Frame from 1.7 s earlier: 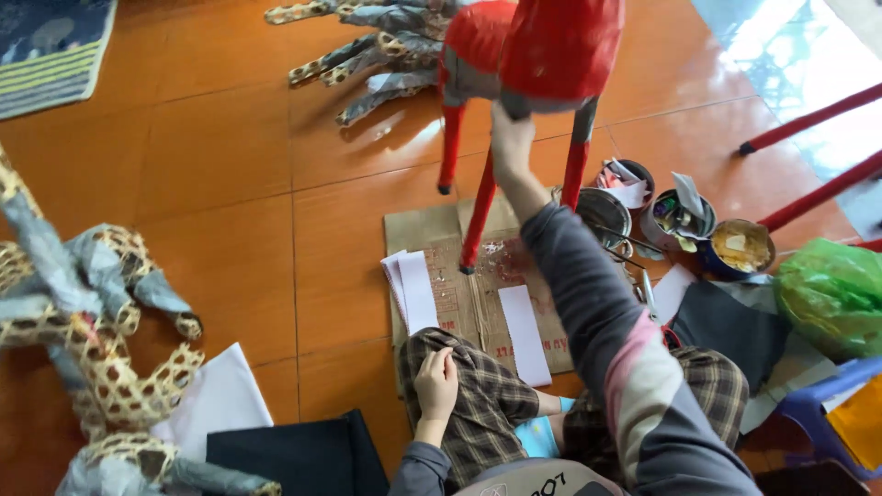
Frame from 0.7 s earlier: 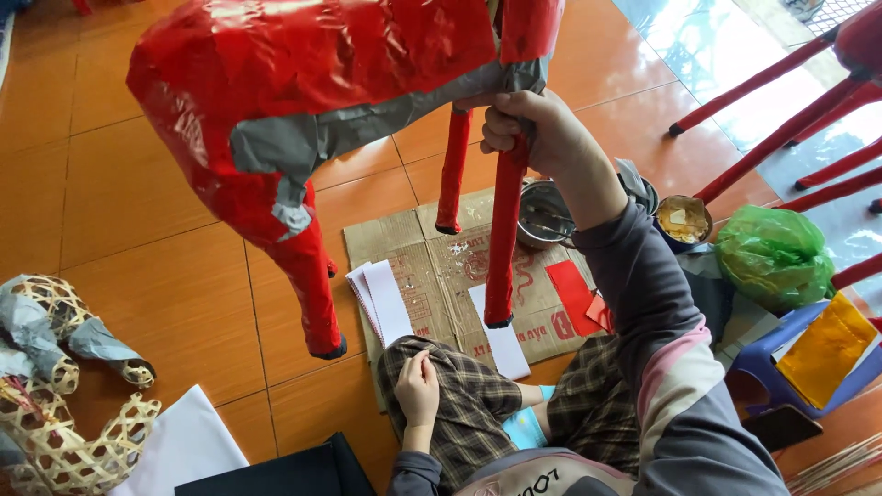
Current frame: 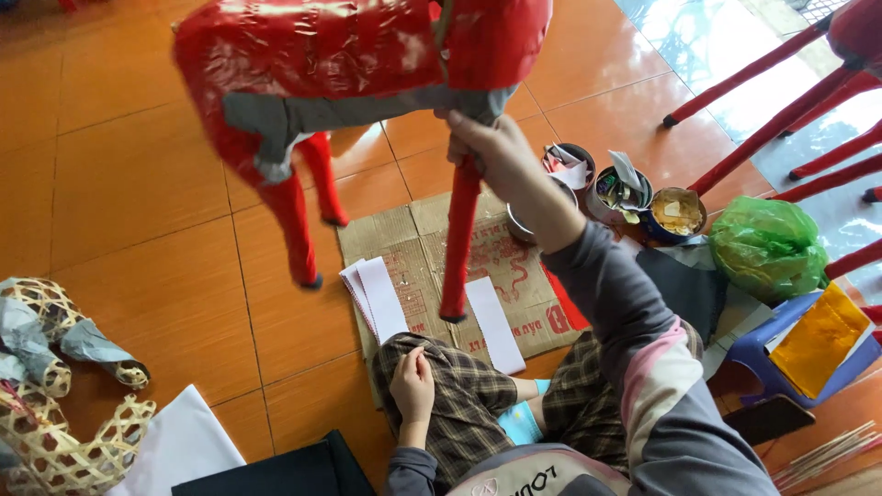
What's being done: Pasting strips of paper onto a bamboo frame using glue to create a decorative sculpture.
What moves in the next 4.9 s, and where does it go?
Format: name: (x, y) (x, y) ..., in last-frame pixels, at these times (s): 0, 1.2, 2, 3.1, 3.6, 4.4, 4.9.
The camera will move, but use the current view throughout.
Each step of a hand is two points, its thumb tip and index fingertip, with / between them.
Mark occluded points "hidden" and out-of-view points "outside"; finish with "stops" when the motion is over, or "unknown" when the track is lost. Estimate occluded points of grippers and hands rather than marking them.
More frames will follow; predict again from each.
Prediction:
red paper-covered bamboo horse: (372, 69) (482, 180) stops
glue brush stick: (564, 230) (564, 230) (564, 230) (544, 228) (539, 238) (503, 316) (528, 358)
white-backed red paper strip: (493, 325) (493, 325) (493, 325) (479, 305) (484, 316) (491, 320) (492, 321)
left hand: (419, 357)/(422, 349) (426, 348)/(429, 344) (433, 335)/(436, 331) (480, 329)/(477, 321) (477, 325)/(471, 326) (499, 337)/(493, 332) (492, 335)/(493, 339)
right hand: (446, 121)/(452, 132) (495, 303)/(496, 300) (566, 289)/(568, 293) (562, 240)/(550, 231) (553, 250)/(540, 240) (534, 338)/(514, 323) (556, 377)/(545, 366)

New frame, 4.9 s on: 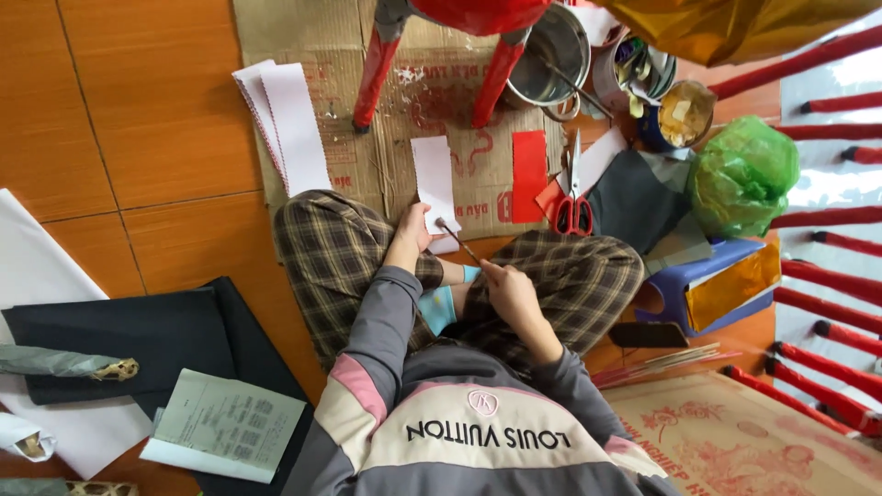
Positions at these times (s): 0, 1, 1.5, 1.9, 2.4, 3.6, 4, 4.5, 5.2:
red paper-covered bamboo horse: (475, 21) (475, 21) (475, 21) (475, 21) (475, 21) outside outside outside outside
glue brush stick: (464, 245) (460, 184) (444, 212) (475, 175) (562, 114) (742, 219) stops
white-backed red paper strip: (434, 185) (433, 186) (432, 187) (434, 191) (458, 174) outside outside outside outside
left hand: (431, 205)/(430, 207) (434, 206)/(432, 207) (433, 210)/(433, 210) (434, 215)/(434, 208) (454, 191)/(450, 159) outside outside unknown
right hand: (490, 276)/(481, 261) (478, 219)/(469, 202) (474, 248)/(461, 231) (491, 214)/(488, 197) (576, 132)/(557, 128) outside outside outside outside

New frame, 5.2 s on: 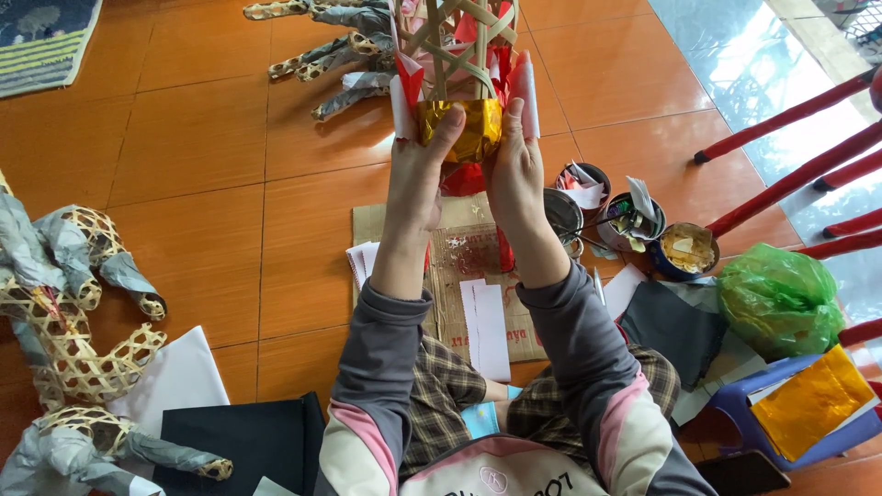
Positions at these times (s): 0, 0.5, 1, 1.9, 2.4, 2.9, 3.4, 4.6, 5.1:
red paper-covered bamboo horse: (459, 83) (458, 83) (458, 78) (457, 88) (453, 85) (454, 91) (457, 96) (453, 106) (448, 105)
white-backed red paper strip: (402, 107) (404, 110) (410, 101) (402, 88) (402, 73) (399, 86) (404, 89) hidden (398, 97)
left hand: (459, 112)/(418, 65) (460, 112)/(422, 62) (464, 108)/(404, 52) (448, 116)/(377, 63) (445, 106)/(377, 51) (400, 116)/(391, 102) (421, 96)/(434, 76) (413, 72)/(402, 99) (413, 159)/(405, 117)
right hand: (518, 103)/(519, 62) (528, 101)/(539, 55) (504, 100)/(531, 47) (496, 89)/(548, 41) (500, 49)/(498, 11) (500, 50)/(497, 17) (496, 54)/(493, 19) stops

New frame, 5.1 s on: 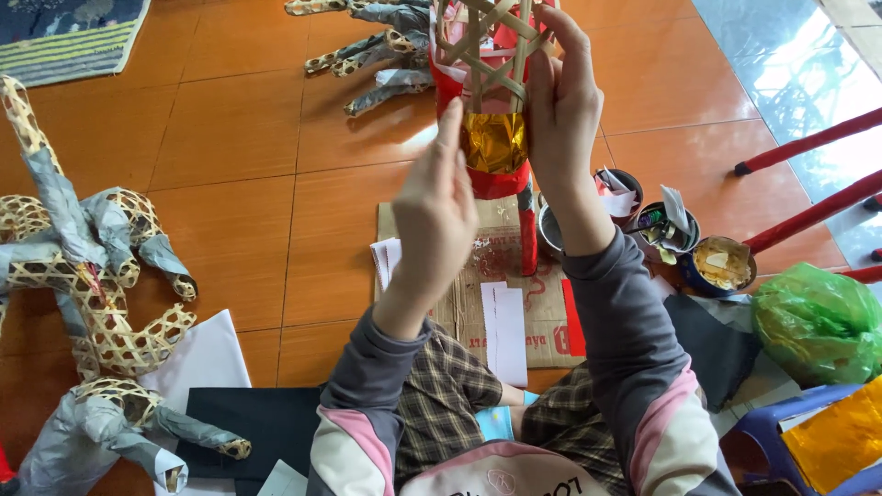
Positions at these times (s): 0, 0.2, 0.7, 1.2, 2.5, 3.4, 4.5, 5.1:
red paper-covered bamboo horse: (489, 103) (491, 108) (491, 108) (472, 121) (293, 285) stops
glue brush stick: hidden hidden (599, 238) (599, 238) (599, 238) (599, 238) (576, 239) (510, 298)
white-backed red paper strip: (510, 336) (510, 336) (510, 336) (510, 336) (510, 336) (511, 318) (492, 301) (498, 306)
left hand: (457, 155)/(454, 112) (450, 167)/(426, 116) (412, 324)/(417, 320) (404, 320)/(410, 317) (368, 429)/(358, 424) (502, 335)/(488, 329) (493, 321)/(486, 314) (493, 320)/(491, 321)
right hand: (544, 53)/(544, 19) (561, 60)/(582, 18) (445, 225)/(457, 214) (447, 165)/(454, 173) (363, 266)/(359, 238) (498, 364)/(505, 375) (604, 266)/(594, 252) (531, 322)/(525, 308)

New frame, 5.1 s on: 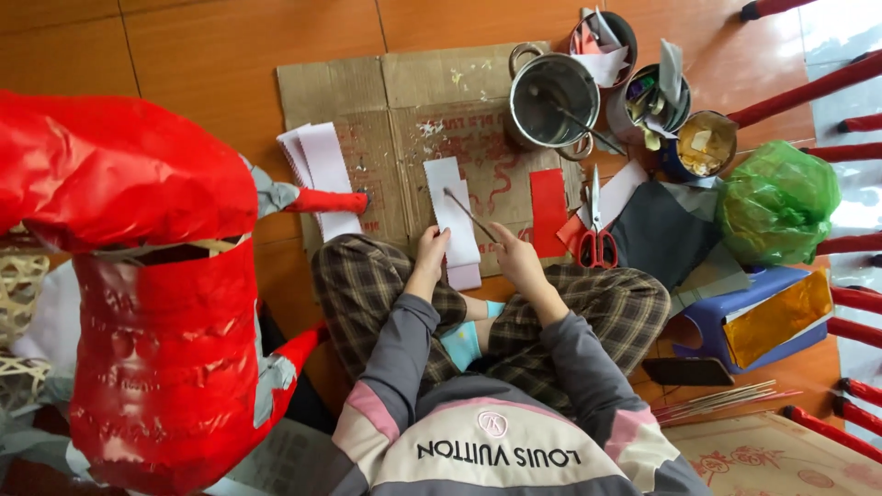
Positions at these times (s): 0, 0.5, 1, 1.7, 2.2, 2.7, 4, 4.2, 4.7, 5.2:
glue brush stick: (471, 216) (457, 210) (470, 290) (490, 222) (503, 218) (482, 225) (559, 132) (558, 143) stops
white-backed red paper strip: (452, 211) (445, 211) (471, 214) (480, 239) (489, 238) (488, 235) (493, 239) (493, 235) (511, 236) (520, 268)
left hand: (447, 228)/(444, 227) (457, 239)/(452, 239) (454, 245)/(451, 244) (464, 265)/(461, 263) (467, 264)/(463, 264) (469, 263)/(467, 263) (468, 255)/(463, 257) (469, 254)/(464, 254) (473, 257)/(458, 243) (480, 254)/(472, 256)
right hand: (496, 244)/(489, 225) (482, 259)/(471, 233) (499, 322)/(490, 309) (504, 268)/(496, 242) (517, 262)/(512, 237) (504, 272)/(489, 241) (565, 177)/(559, 167) (509, 248)/(500, 242) (488, 260)/(492, 258) (505, 221)/(513, 202)

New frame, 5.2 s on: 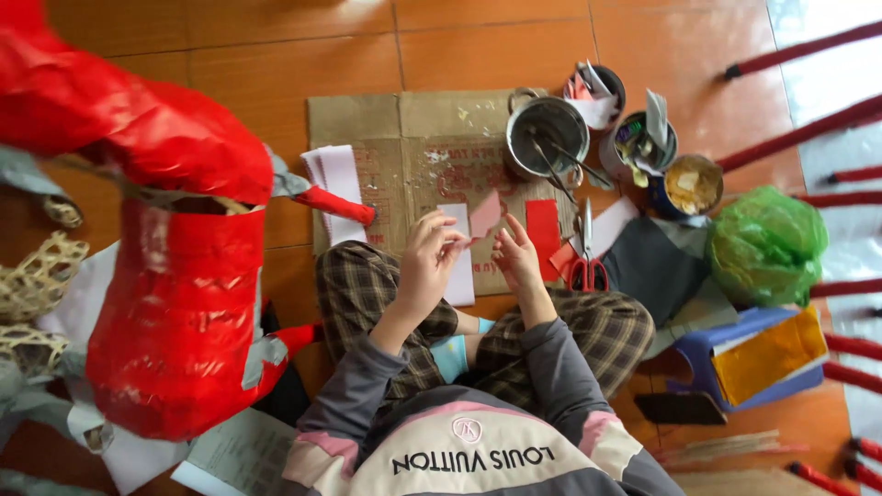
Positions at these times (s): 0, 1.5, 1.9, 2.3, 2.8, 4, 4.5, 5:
red paper-covered bamboo horse: (179, 248) (179, 248) (195, 227) (184, 228) (193, 226) (197, 225) (153, 239) (30, 305)
white-backed red paper strip: (484, 216) (174, 240) (191, 230) (173, 227) (185, 223) (198, 225) (144, 247) (144, 247)
left hand: (468, 241)/(461, 243) (57, 154)/(112, 185) (97, 142)/(134, 171) (84, 138)/(122, 165) (105, 132)/(149, 136) (145, 151)/(168, 129) outside unknown
right hand: (500, 231)/(509, 216) (281, 195)/(280, 210) (282, 198)/(276, 217) (270, 193)/(274, 199) (271, 195)/(278, 197) (277, 236)/(277, 187) (274, 224)/(278, 159) outside

